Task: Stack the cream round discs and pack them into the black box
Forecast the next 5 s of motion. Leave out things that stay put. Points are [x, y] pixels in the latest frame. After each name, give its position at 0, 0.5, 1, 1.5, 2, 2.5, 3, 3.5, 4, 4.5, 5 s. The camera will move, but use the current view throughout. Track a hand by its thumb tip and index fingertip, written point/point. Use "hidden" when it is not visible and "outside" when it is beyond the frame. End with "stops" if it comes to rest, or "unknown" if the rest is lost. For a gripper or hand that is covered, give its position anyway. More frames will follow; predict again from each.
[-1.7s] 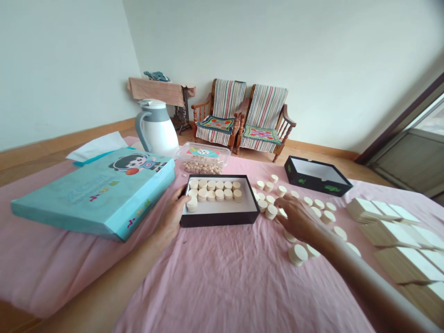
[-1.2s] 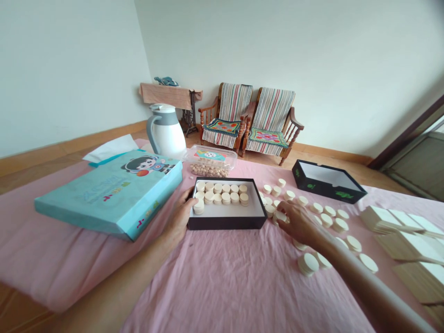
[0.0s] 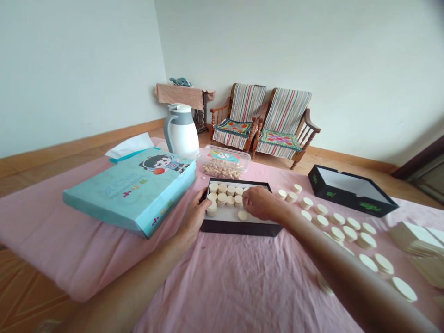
small stack of cream discs: [242, 215] [246, 215] [243, 212] [239, 209] [241, 200] [240, 203] [241, 202] [247, 203] stops
stack of cream discs: [325, 285] [325, 285] [325, 285] [325, 285] [325, 285] [325, 285] [325, 285] [325, 285] [325, 285] [327, 280] [323, 256]
right hand: [248, 207]/[245, 208] [255, 220]/[245, 216] [256, 226]/[249, 228] [244, 216]/[241, 212] [239, 199]/[236, 197] [235, 210]/[235, 202] [243, 200]/[242, 198] [336, 249]/[332, 248] [340, 290]/[331, 275] [333, 290]/[317, 271] [329, 267]/[316, 258]

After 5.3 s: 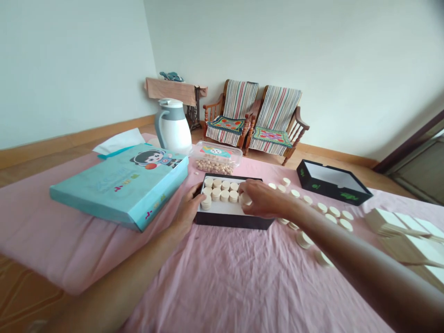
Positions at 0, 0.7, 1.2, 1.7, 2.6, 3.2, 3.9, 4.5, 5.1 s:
stack of cream discs: [245, 200] [233, 207] [245, 198] [264, 203] [285, 213] [282, 215] [248, 207] [246, 212] [242, 212]
left hand: [207, 195]/[207, 182] [205, 197]/[207, 183] [206, 193]/[209, 184] [227, 201]/[229, 198] [228, 187]/[230, 189] [222, 178]/[223, 178] [206, 189]/[204, 186] stops
right hand: [248, 207]/[243, 201] [235, 215]/[226, 210] [247, 204]/[238, 199] [267, 209]/[260, 204] [292, 218]/[283, 213] [291, 221]/[282, 215] [256, 213]/[246, 210] [250, 218]/[240, 214] [251, 216]/[247, 216]

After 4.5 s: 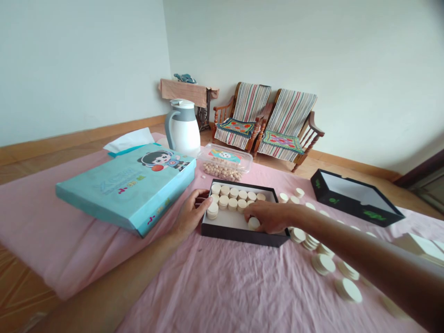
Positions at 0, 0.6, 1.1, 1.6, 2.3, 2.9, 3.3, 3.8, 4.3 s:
stack of cream discs: [254, 224] [250, 223] [229, 216] [223, 214] [219, 212] [222, 212] stops
right hand: [260, 232]/[248, 227] [261, 231]/[256, 230] [237, 225]/[236, 224] [236, 219]/[233, 215] [214, 216]/[221, 237] [203, 215]/[214, 234] [277, 210]/[270, 212] [298, 235]/[305, 231] [297, 237]/[299, 234]

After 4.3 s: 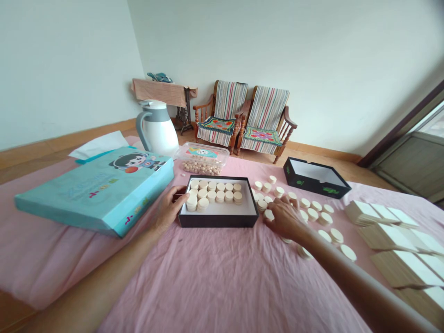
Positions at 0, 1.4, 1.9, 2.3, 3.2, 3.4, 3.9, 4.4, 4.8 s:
stack of cream discs: [268, 216] [224, 210] [211, 208] [210, 211] [221, 211] stops
right hand: [267, 217]/[270, 215] [229, 217]/[228, 215] [215, 206]/[216, 204] [213, 212]/[214, 207] [219, 205]/[218, 205] [211, 217]/[214, 213] [215, 217]/[212, 219] [223, 198]/[221, 199] [225, 204]/[221, 207]

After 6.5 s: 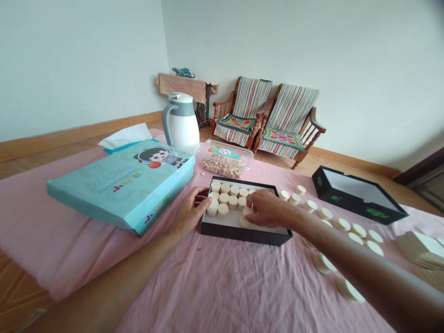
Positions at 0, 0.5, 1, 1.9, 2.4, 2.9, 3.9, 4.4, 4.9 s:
black box with white interior: [243, 212] [245, 212] [277, 252] [281, 248] [281, 248] [283, 248] [281, 247] [280, 250] [263, 244]
stack of cream discs: [246, 218] [247, 220] [279, 264] [275, 268] [252, 263] [251, 259] [242, 261] stops
left hand: [212, 198]/[211, 191] [210, 203]/[214, 205] [230, 234]/[232, 238] [241, 233]/[237, 220] [242, 234]/[238, 221] [240, 234]/[238, 221] [241, 234]/[238, 221] [241, 236]/[236, 209] [229, 229]/[227, 206]
right hand: [251, 216]/[253, 214] [248, 228]/[245, 219] [279, 273]/[267, 252] [289, 272]/[275, 270] [266, 270]/[256, 271] [267, 271]/[253, 280] [272, 268]/[258, 278] [356, 252]/[347, 252] [333, 269]/[330, 256]

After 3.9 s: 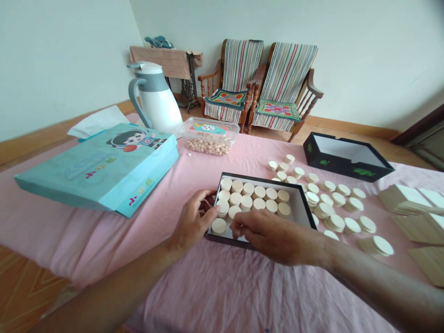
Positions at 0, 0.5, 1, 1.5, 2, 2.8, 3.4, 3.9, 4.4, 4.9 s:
black box with white interior: [261, 213] [261, 215] [244, 212] [246, 213] [248, 212] [255, 212] stops
stack of cream discs: [308, 220] [308, 220] [305, 218] [302, 218] [282, 219] [255, 223] [252, 225] [229, 227] stops
left hand: [221, 205]/[220, 194] [221, 207]/[219, 184] [209, 202]/[209, 181] [209, 203]/[209, 182] [215, 203]/[211, 184] stops
right hand: [248, 230]/[236, 240] [330, 208]/[323, 209] [311, 226]/[310, 215] [305, 225]/[299, 215] [293, 227]/[284, 220] [260, 234]/[249, 222] [267, 229]/[259, 230] [243, 235]/[233, 234] [263, 221]/[248, 212] [352, 251]/[336, 233]

